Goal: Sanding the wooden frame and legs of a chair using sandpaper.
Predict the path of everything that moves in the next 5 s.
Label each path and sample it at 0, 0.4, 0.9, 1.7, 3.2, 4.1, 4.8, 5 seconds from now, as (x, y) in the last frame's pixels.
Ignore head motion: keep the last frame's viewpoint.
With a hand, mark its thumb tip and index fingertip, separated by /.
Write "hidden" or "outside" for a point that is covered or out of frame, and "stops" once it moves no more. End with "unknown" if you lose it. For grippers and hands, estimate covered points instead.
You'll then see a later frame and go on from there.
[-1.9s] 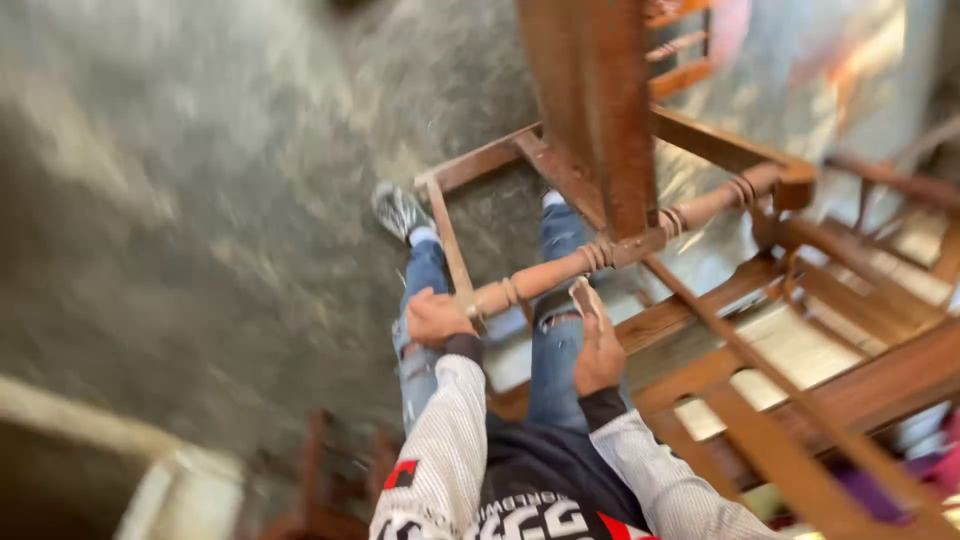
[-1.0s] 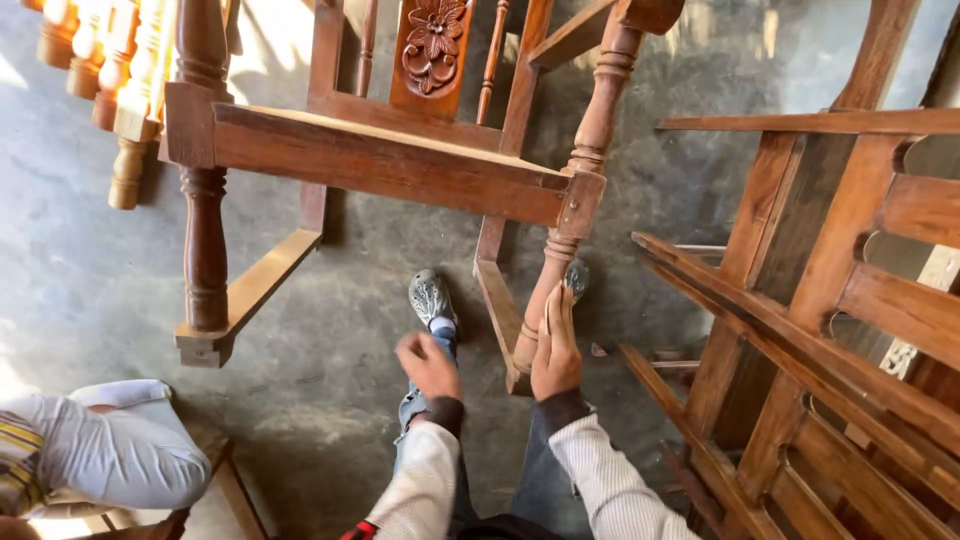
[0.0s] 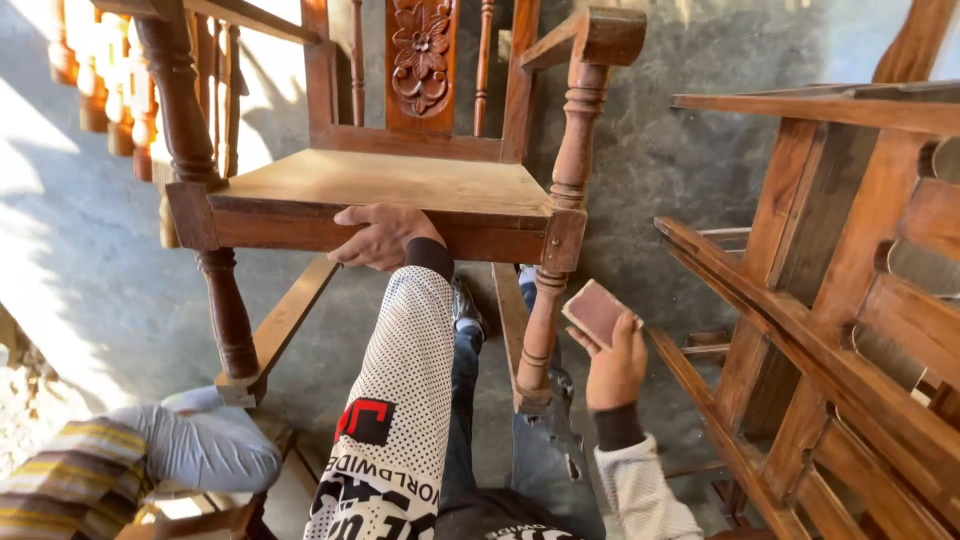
folded reddish-brown sandpaper: (600, 312) (595, 197) (580, 175) (550, 182) (583, 200) (549, 181) (577, 191) (549, 181)
left hand: (331, 218)/(342, 245) (433, 232)/(357, 238) (552, 181)/(553, 166) (533, 159)/(525, 166) (548, 179)/(565, 174) (534, 171)/(538, 173) (551, 183)/(553, 185) (540, 172)/(538, 171)
right hand: (628, 314)/(621, 300) (599, 242)/(618, 189) (578, 186)/(596, 185) (562, 184)/(582, 196) (601, 217)/(589, 207) (565, 202)/(571, 201) (588, 196)/(614, 205) (555, 185)/(576, 197)

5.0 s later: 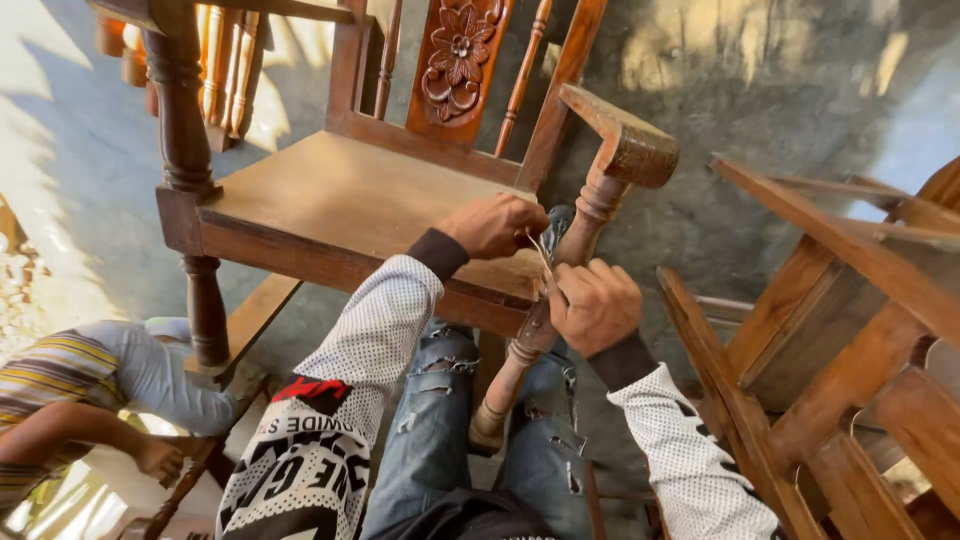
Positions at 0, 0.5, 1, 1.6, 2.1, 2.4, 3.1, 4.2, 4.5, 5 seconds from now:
folded reddish-brown sandpaper: (542, 258) (559, 269) (596, 270) (577, 282) (567, 277) (600, 262) (537, 254) (543, 277) (530, 255) (614, 282)
left hand: (537, 242)/(536, 240) (541, 251)/(530, 249) (563, 259)/(550, 267) (563, 287)/(549, 248) (540, 271)/(532, 264) (586, 281)/(595, 279) (540, 226)/(536, 230) (523, 249)/(531, 253) (526, 220)/(538, 235) (584, 293)/(580, 305)
right hand: (544, 270)/(563, 288) (566, 278)/(584, 296) (587, 277)/(605, 290) (580, 294)/(593, 306) (578, 278)/(588, 291) (590, 252)/(579, 252) (562, 264)/(566, 281) (577, 287)/(581, 296) (554, 277)/(558, 282) (576, 277)/(573, 282)

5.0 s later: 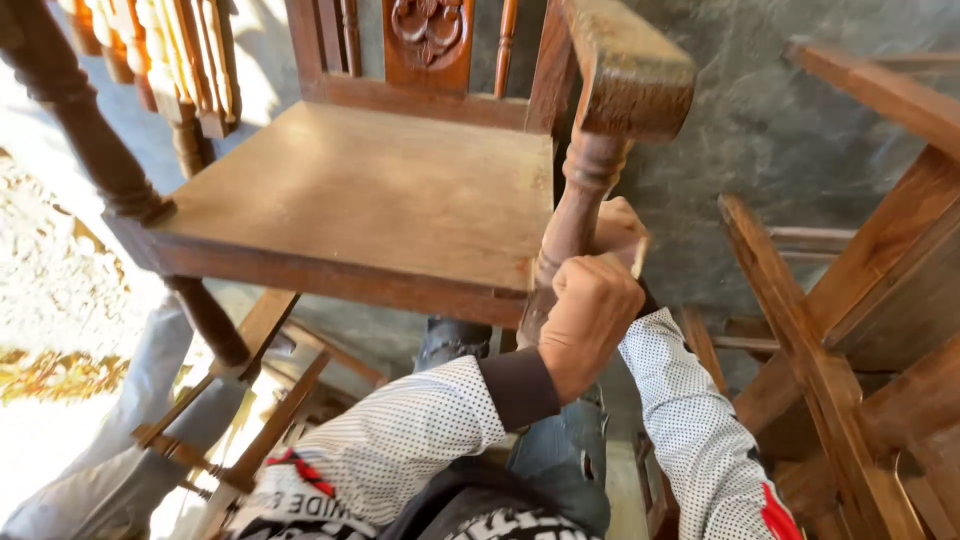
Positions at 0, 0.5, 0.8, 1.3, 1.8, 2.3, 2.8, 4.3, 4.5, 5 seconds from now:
folded reddish-brown sandpaper: (636, 258) (582, 326) (550, 287) (539, 260) (567, 280) (561, 281) (532, 245) (539, 272) (539, 289) (613, 262)
left hand: (595, 278)/(591, 292) (523, 327)/(535, 313) (519, 268)/(517, 266) (518, 235)/(503, 230) (535, 264)/(531, 254) (529, 250)/(525, 251) (517, 225)/(503, 222) (485, 255)/(504, 249) (505, 286)/(492, 269) (570, 286)/(577, 280)
right hand: (586, 255)/(586, 258) (612, 319)/(600, 315) (576, 302)/(582, 306) (559, 271)/(574, 293) (599, 293)/(609, 302) (585, 295)/(599, 307) (545, 272)/(566, 286) (574, 277)/(577, 285) (588, 285)/(583, 291) (599, 246)/(595, 247)

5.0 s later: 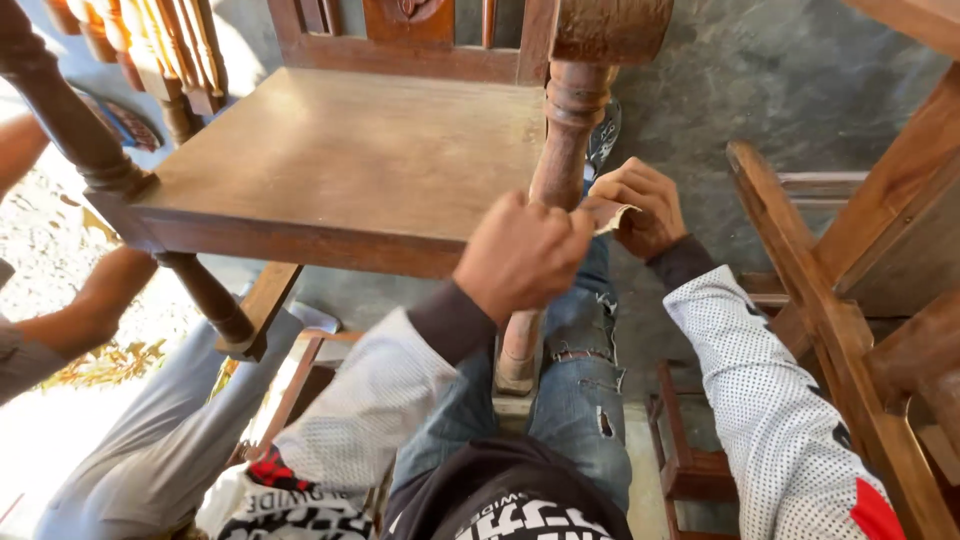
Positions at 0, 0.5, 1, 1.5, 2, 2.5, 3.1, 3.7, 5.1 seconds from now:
folded reddish-brown sandpaper: (603, 214) (534, 225) (526, 332) (543, 264) (549, 253) (550, 254) (536, 263) (540, 238) hidden
left hand: (559, 241)/(565, 235) (486, 194)/(489, 196) (467, 296)/(471, 288) (519, 239)/(493, 251) (523, 214)/(502, 234) (522, 206)/(512, 225) (504, 219)/(496, 244) (499, 241)/(498, 226) (590, 226)/(593, 224)
right hand: (589, 200)/(586, 202) (563, 239)/(580, 246) (595, 309)/(546, 320) (593, 250)/(581, 271) (575, 231)/(575, 251) (576, 242)/(583, 266) (546, 255)/(559, 265) (569, 258)/(586, 246) (659, 253)/(626, 223)

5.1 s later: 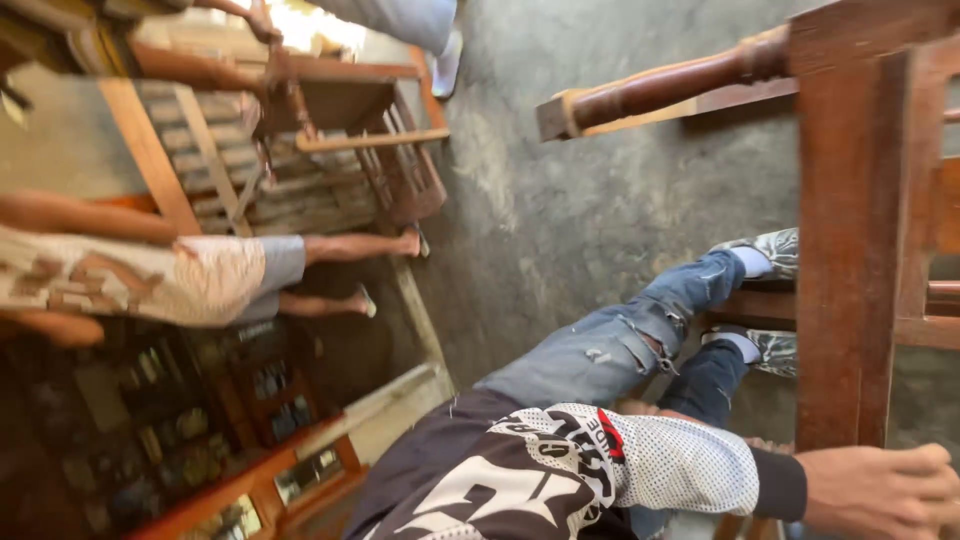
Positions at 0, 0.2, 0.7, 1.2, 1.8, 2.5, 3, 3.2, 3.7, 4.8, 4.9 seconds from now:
carved wooden armchair: (893, 240) (893, 240) (893, 240) (893, 240) (893, 240) (893, 240) (893, 240) (893, 240) (893, 240) outside outside
folded reddish-brown sandpaper: hidden hidden (906, 501) (904, 509) (902, 519) (901, 502) (925, 517) (927, 497) (951, 509) outside (810, 534)
left hand: (912, 503)/(920, 509) (901, 491)/(882, 507) (929, 445)/(934, 441) (950, 496)/(938, 494) (940, 456)/(925, 456) (940, 431)/(928, 443) (948, 484)/(951, 482) (945, 455)/(951, 453) outside (935, 487)/outside (920, 507)/outside
right hand: (833, 518)/(843, 479) outside (939, 504)/(927, 493) (886, 538)/(898, 538) (899, 515)/(910, 523) (906, 509)/(914, 498) (921, 501)/(925, 505) (927, 499)/(935, 495) outside outside (803, 536)/(822, 528)

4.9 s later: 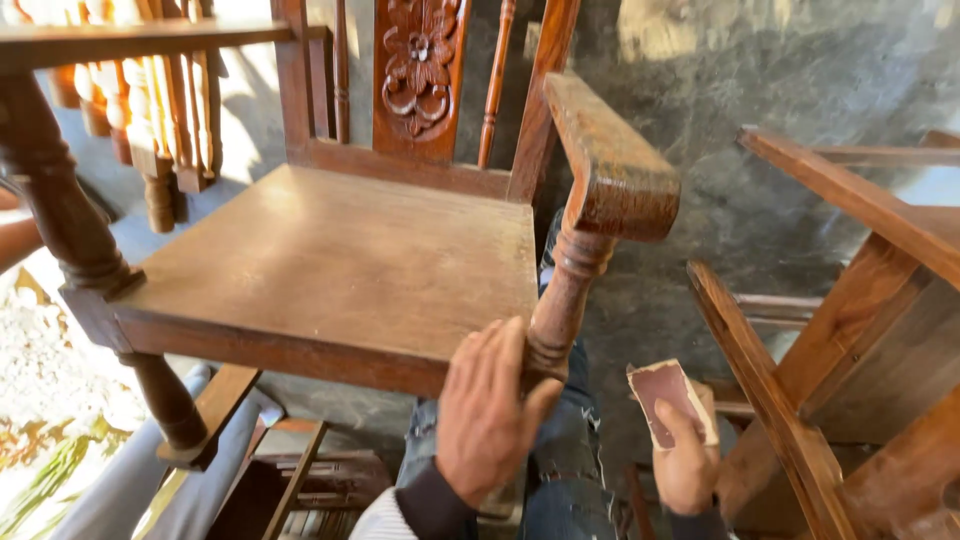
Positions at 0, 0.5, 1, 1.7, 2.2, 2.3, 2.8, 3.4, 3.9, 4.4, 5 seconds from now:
carved wooden armchair: (353, 255) (335, 256) (304, 260) (282, 253) (294, 258) (295, 256) (277, 257) (227, 277) (209, 289) (202, 283) (206, 277)
folded reddish-brown sandpaper: (669, 401) (570, 315) (546, 323) (545, 339) (547, 324) (544, 344) (526, 333) (510, 322) (526, 288) (532, 264) (548, 305)
left hand: (557, 383)/(516, 321) (497, 221)/(499, 198) (332, 276)/(331, 280) (319, 278)/(320, 287) (319, 278)/(321, 295) (319, 276)/(322, 294) (317, 275)/(318, 293) (321, 282)/(312, 297) (310, 290)/(306, 309) stops
right hand: (665, 413)/(672, 380) (550, 325)/(568, 289) (535, 339)/(561, 292) (537, 336)/(568, 299) (541, 314)/(584, 273) (533, 336)/(570, 297) (513, 332)/(555, 284) (495, 331)/(532, 292) (523, 295)/(549, 248) (526, 262)/(549, 219) (537, 315)/(579, 269)

